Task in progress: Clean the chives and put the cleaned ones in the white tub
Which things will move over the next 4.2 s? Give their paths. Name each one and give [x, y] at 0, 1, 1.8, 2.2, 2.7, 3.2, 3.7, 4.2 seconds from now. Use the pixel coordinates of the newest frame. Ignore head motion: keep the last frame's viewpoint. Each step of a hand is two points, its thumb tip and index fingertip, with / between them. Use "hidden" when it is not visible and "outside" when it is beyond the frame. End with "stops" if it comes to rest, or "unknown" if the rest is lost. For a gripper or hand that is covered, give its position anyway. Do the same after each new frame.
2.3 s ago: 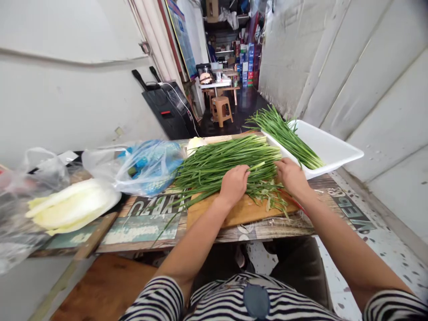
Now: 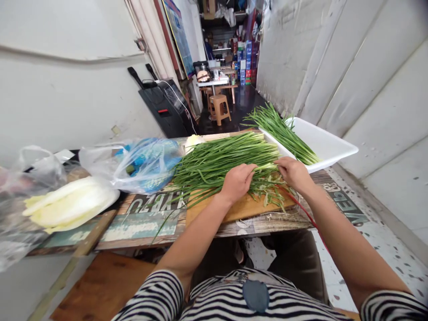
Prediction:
left hand: [253, 172]/[257, 167] [258, 174]/[254, 179] [256, 172]/[253, 179] [255, 170]/[253, 173] [257, 173]/[258, 172] [256, 175]/[253, 181] [254, 170]/[252, 162] [257, 174]/[256, 169]
right hand: [277, 165]/[271, 165] [276, 166]/[278, 174] [262, 170]/[266, 174] [278, 164]/[276, 167] [265, 177]/[265, 177] [270, 169]/[269, 171] [271, 166]/[273, 169] [269, 173]/[266, 174]

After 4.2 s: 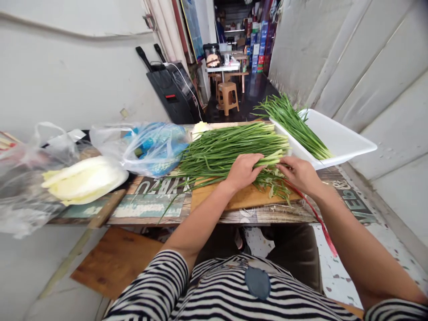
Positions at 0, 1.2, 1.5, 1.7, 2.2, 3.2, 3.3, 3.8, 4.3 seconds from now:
left hand: [265, 165]/[265, 160] [261, 167]/[258, 170] [262, 168]/[262, 167] [258, 162]/[257, 161] [256, 158]/[257, 153] [259, 162]/[258, 160] [259, 161]/[258, 159] [258, 159]/[257, 156] [257, 159]/[258, 154]
right hand: [278, 166]/[274, 167] [292, 162]/[285, 165] [275, 167]/[273, 172] [290, 153]/[285, 160] [277, 157]/[277, 159] [282, 151]/[284, 158] [284, 153]/[283, 158] [287, 165]/[288, 164] [281, 167]/[280, 170]

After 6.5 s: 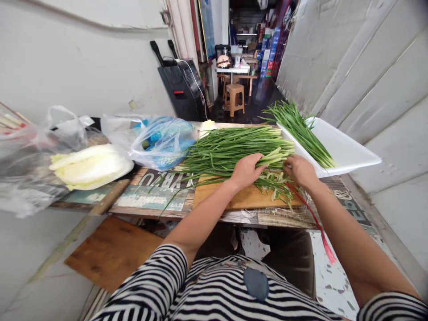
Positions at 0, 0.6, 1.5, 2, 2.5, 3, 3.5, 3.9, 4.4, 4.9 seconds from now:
bunch of green chives: [235, 168] [235, 170] [237, 168] [237, 167] [211, 117] [284, 23] [317, 132] [306, 136] stops
left hand: [266, 165]/[265, 161] [267, 169]/[267, 170] [268, 169]/[271, 163] [265, 166]/[267, 161] [216, 89]/[219, 97] outside [336, 145]/[336, 147] [338, 150]/[344, 153] [302, 91]/[307, 88] [239, 79]/[251, 76]
right hand: [284, 167]/[283, 167] [277, 170]/[275, 170] [286, 172]/[286, 173] [294, 158]/[292, 160] [283, 165]/[283, 166] [292, 210]/[285, 204] [341, 233]/[332, 229] unknown

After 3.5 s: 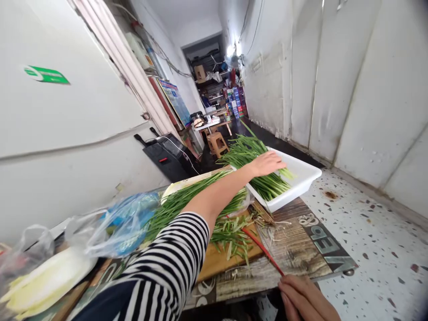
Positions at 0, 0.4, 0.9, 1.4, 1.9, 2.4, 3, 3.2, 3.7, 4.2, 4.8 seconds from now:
bunch of green chives: hidden hidden hidden hidden hidden [167, 238] [148, 241] [57, 246] [180, 229] [177, 240] [177, 241]
left hand: [280, 169]/[283, 169] [279, 174]/[290, 173] [220, 143]/[223, 140] [164, 156]/[170, 152] [173, 238]/[179, 236] [190, 223]/[196, 219] [167, 229]/[175, 224] [27, 248]/[47, 232] [205, 220]/[210, 213] [208, 227]/[208, 237] [207, 232]/[212, 227]

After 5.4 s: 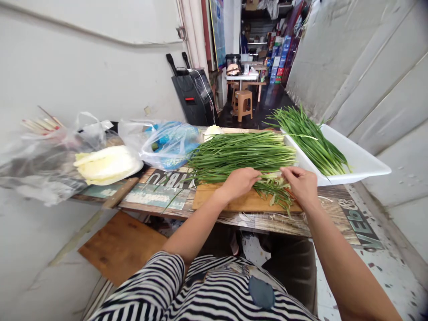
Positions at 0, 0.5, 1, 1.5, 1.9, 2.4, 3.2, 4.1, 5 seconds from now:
bunch of green chives: [229, 177] [232, 173] [226, 171] [239, 176] [238, 174] [228, 171] [233, 178] [231, 173] [229, 171]
left hand: [261, 178]/[263, 178] [261, 168]/[263, 169] [255, 165]/[254, 168] [264, 181]/[274, 180] [263, 177]/[273, 171] [257, 167]/[258, 166] [267, 182]/[261, 187] [264, 178]/[258, 183] [257, 171]/[260, 166]
right hand: [281, 169]/[278, 172] [280, 173]/[278, 174] [288, 164]/[283, 166] [273, 183]/[269, 182] [276, 179]/[273, 178] [292, 161]/[289, 164] [302, 182]/[298, 189] [274, 179]/[272, 178] unknown

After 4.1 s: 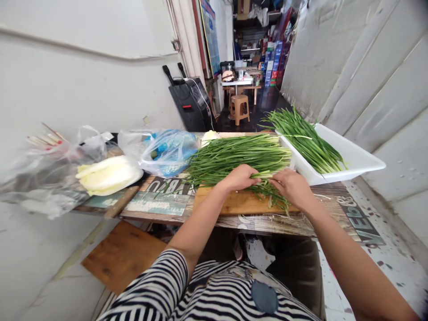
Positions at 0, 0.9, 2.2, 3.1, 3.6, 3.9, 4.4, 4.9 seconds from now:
left hand: [260, 180]/[255, 185] [253, 173]/[257, 168] [255, 176]/[262, 172] [262, 172]/[258, 178] [261, 175]/[258, 179] [259, 175]/[255, 180] [257, 168]/[257, 170] [260, 172]/[266, 168]

